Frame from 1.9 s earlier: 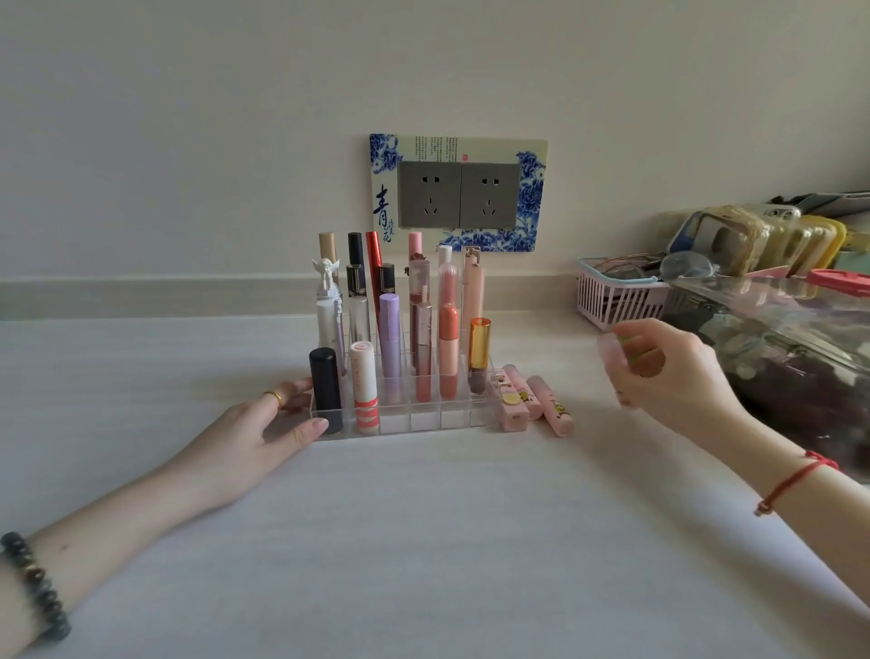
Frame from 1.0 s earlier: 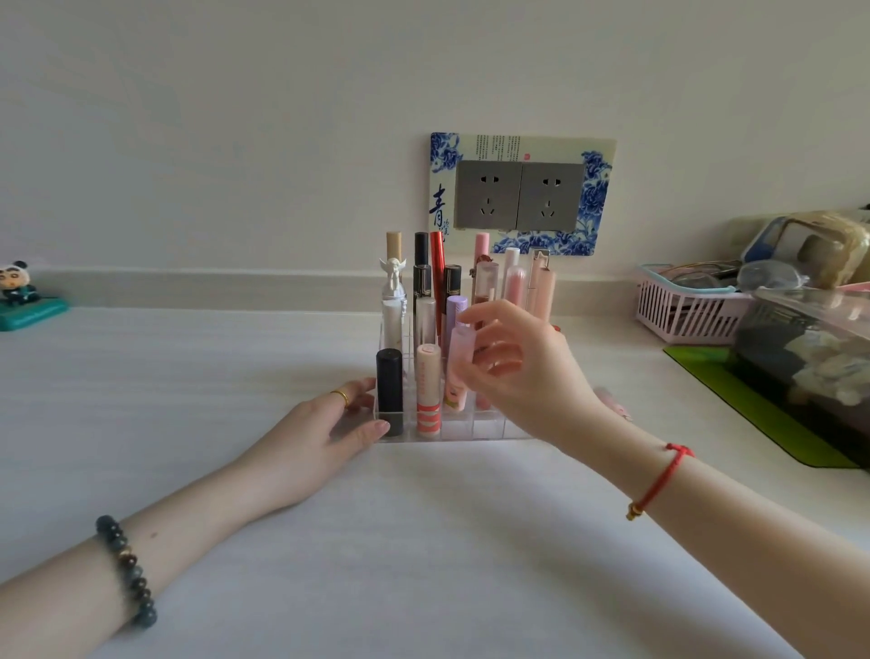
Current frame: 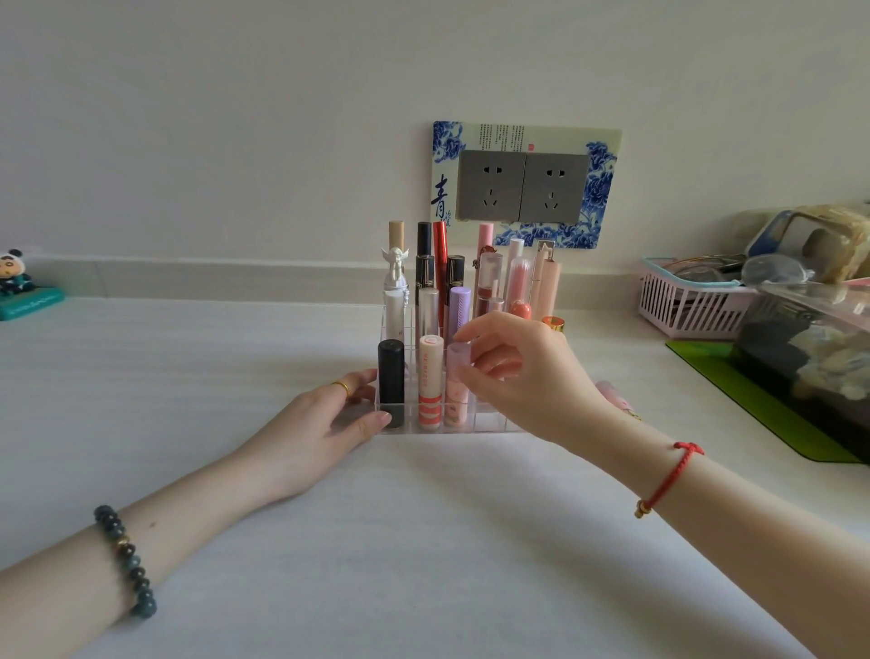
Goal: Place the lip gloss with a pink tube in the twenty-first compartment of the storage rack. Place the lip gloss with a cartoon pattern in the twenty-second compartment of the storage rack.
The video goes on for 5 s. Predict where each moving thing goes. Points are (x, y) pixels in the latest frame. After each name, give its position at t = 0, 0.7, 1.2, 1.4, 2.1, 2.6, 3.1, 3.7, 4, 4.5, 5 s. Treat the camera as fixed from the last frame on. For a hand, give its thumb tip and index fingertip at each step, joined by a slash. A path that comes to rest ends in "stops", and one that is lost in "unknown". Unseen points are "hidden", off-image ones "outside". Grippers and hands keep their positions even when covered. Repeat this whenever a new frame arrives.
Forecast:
round pink cartoon lip gloss: (616, 399) (616, 399) (616, 399) (631, 419) (647, 397) (482, 503) (491, 474) (499, 359) (494, 376) (491, 386) (491, 386)
right hand: (453, 360)/(449, 339) (569, 300)/(562, 279) (604, 390)/(604, 368) (599, 392)/(602, 372) (625, 383)/(609, 359) (552, 430)/(529, 389) (466, 481)/(446, 456) (495, 350)/(498, 331) (487, 361)/(489, 352) (486, 366)/(486, 355) (583, 337)/(580, 310)

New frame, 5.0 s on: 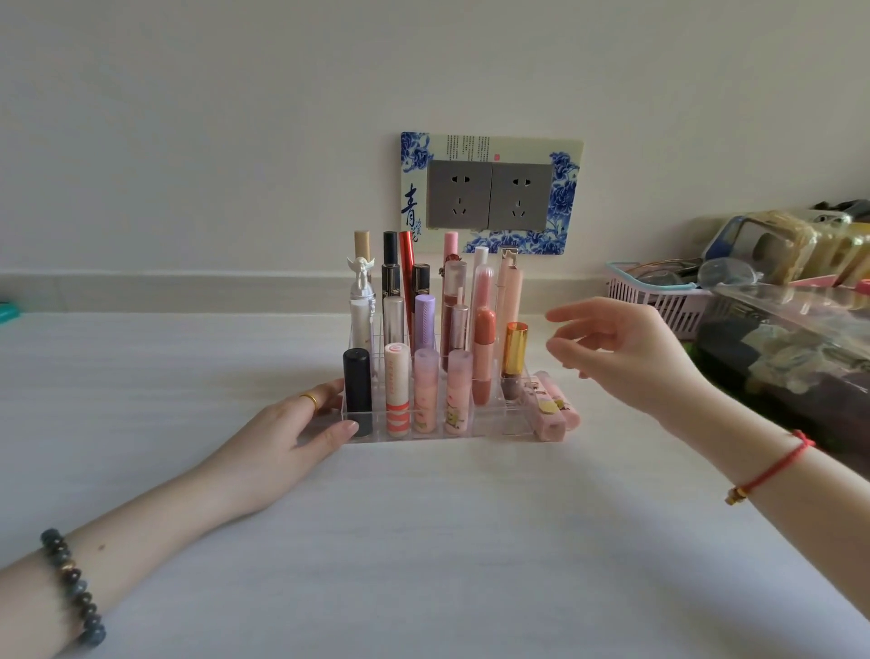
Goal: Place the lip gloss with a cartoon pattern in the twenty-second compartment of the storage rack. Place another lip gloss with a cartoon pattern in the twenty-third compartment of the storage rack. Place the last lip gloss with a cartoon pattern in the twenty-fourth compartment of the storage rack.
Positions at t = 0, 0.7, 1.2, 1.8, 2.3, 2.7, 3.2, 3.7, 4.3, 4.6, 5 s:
round pink cartoon lip gloss: (560, 399) (560, 400) (582, 375) (509, 346) (491, 374) (486, 393) stops
square pink cartoon lip gloss with gold top: (544, 409) (544, 409) (544, 409) (544, 409) (544, 409) (544, 409) (544, 409) (544, 409) (560, 415) (568, 421) (581, 427)
left hand: (354, 416)/(362, 380) (353, 420)/(363, 384) (355, 421)/(368, 386) (352, 417)/(363, 386) (352, 417)/(362, 383) (354, 415)/(363, 383) (354, 416)/(366, 383) (353, 416)/(366, 385) (355, 416)/(372, 393) stops
right hand: (545, 341)/(541, 316) (533, 376)/(542, 367) (567, 359)/(555, 333) (501, 334)/(499, 300) (488, 368)/(484, 336) (484, 379)/(480, 360) (497, 365)/(496, 336) (532, 372)/(535, 352) (525, 389)/(528, 385) (529, 398)/(542, 393) (549, 403)/(554, 391)

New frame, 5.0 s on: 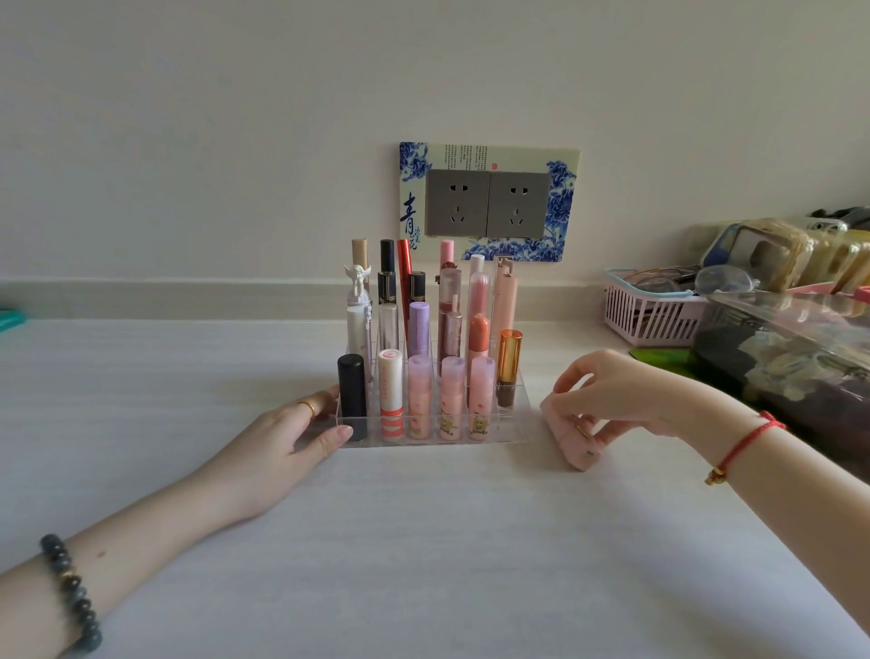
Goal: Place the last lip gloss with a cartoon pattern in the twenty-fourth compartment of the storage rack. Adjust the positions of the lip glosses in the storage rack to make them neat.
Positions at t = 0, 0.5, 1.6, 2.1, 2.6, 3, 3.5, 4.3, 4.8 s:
square pink cartoon lip gloss with gold top: (571, 433) (577, 412) (516, 365) (519, 383) (513, 396) stops
left hand: (352, 422)/(367, 400) (350, 420)/(366, 393) (352, 421)/(370, 399) (350, 422)/(367, 396) (350, 421)/(366, 394) (349, 420)/(365, 394) (349, 421)/(364, 389) stops
right hand: (546, 410)/(551, 398) (565, 394)/(551, 385) (514, 354)/(513, 318) (506, 373)/(509, 336) (503, 372)/(511, 347) (515, 391)/(517, 379) (527, 370)/(523, 364) (400, 231)/(389, 221) (397, 244)/(391, 246)

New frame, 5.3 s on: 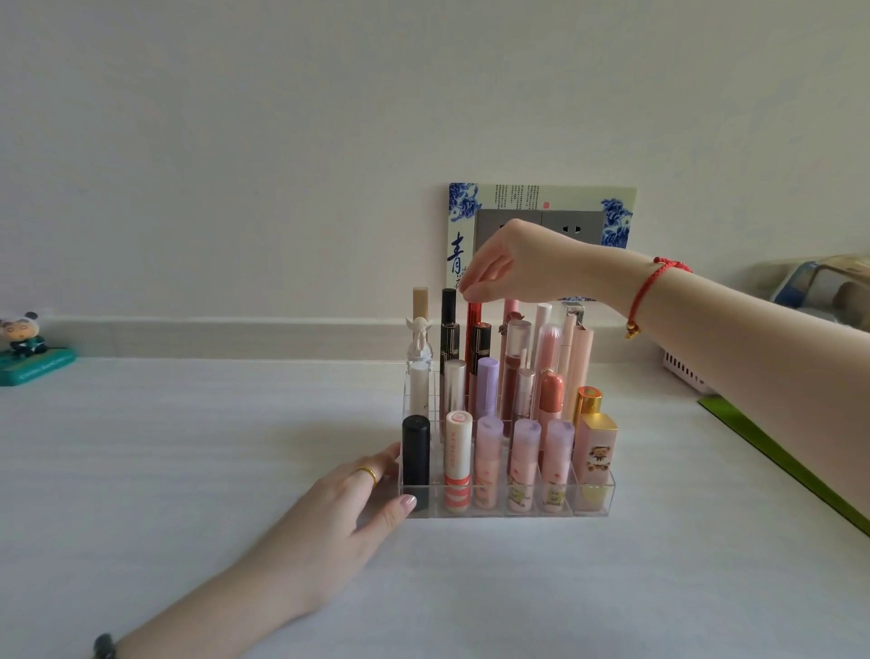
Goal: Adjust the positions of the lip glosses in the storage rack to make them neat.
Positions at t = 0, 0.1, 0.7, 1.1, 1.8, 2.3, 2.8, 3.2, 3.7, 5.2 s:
right hand: (459, 294)/(450, 292) (460, 294)/(451, 293) (461, 259)/(464, 276) (502, 301)/(488, 286) (499, 332)/(489, 321) (501, 328)/(493, 318) (520, 382)/(499, 367) (516, 382)/(492, 375) (518, 382)/(490, 375) (450, 430)/(428, 417)

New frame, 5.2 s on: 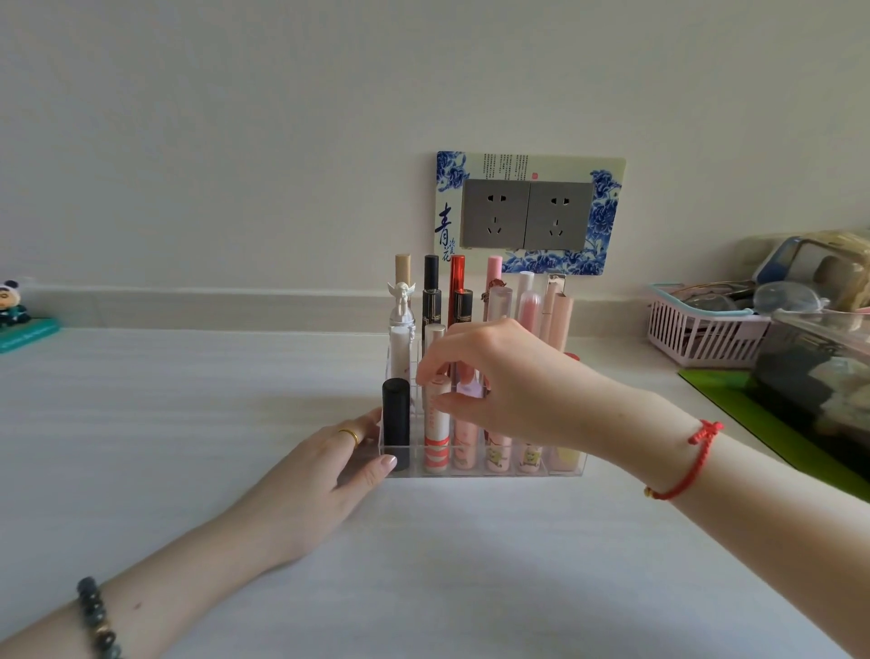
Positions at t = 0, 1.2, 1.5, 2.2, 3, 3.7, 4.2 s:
square pink cartoon lip gloss with gold top: (564, 461) (564, 461) (564, 461) (571, 425) stops
left hand: (395, 450)/(416, 412) (392, 440)/(388, 382) (397, 423)/(397, 395) (395, 418)/(402, 404) (399, 421)/(403, 395) (425, 465)/(381, 374) (413, 458)/(397, 400)
right hand: (428, 391)/(408, 380) (510, 358)/(495, 348) (603, 391)/(598, 356) (558, 438)/(564, 414) (571, 438)/(561, 412) (560, 296)/(568, 278) (556, 304)/(558, 293)

